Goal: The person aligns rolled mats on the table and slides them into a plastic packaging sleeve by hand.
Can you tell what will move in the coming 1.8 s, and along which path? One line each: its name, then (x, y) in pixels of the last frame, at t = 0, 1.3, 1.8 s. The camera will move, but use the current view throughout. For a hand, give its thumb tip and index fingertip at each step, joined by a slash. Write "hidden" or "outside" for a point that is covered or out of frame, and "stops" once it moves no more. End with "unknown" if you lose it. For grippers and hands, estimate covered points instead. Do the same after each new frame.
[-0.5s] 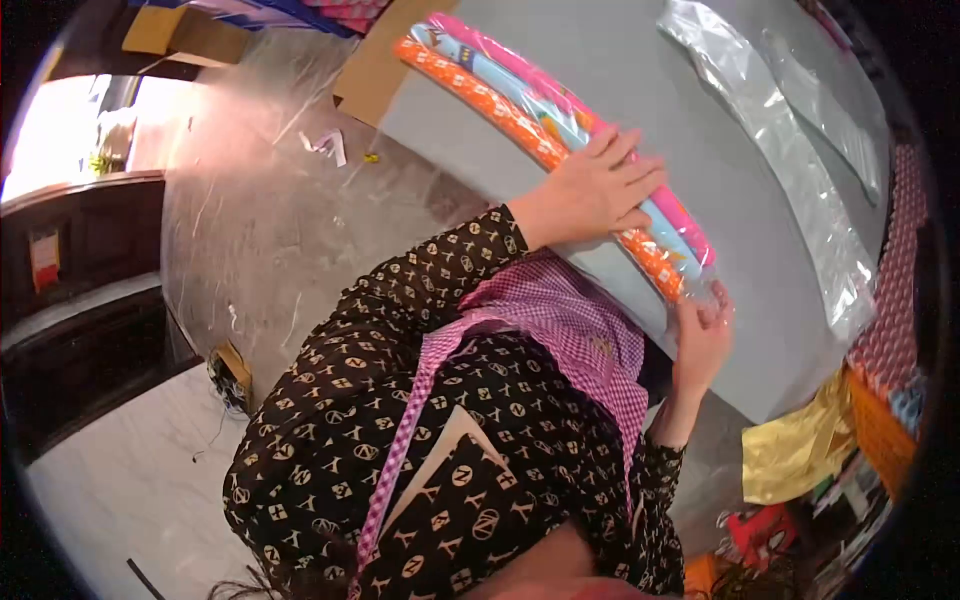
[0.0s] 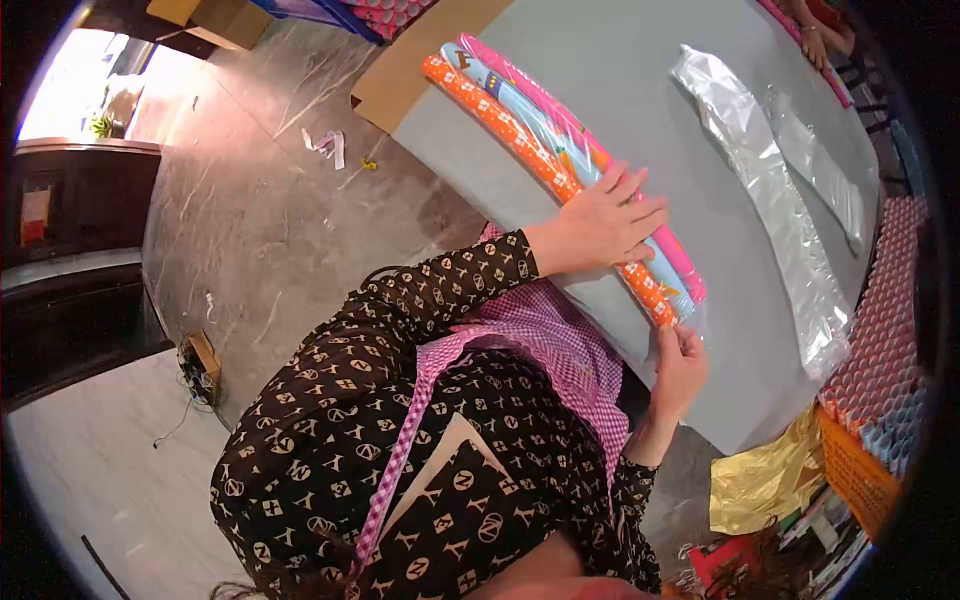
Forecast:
left hand: (648, 255)/(661, 215) (622, 192)/(628, 150) (434, 78)/(430, 68)
right hand: (668, 325)/(665, 332) (692, 324)/(685, 338) (698, 311)/(701, 303)

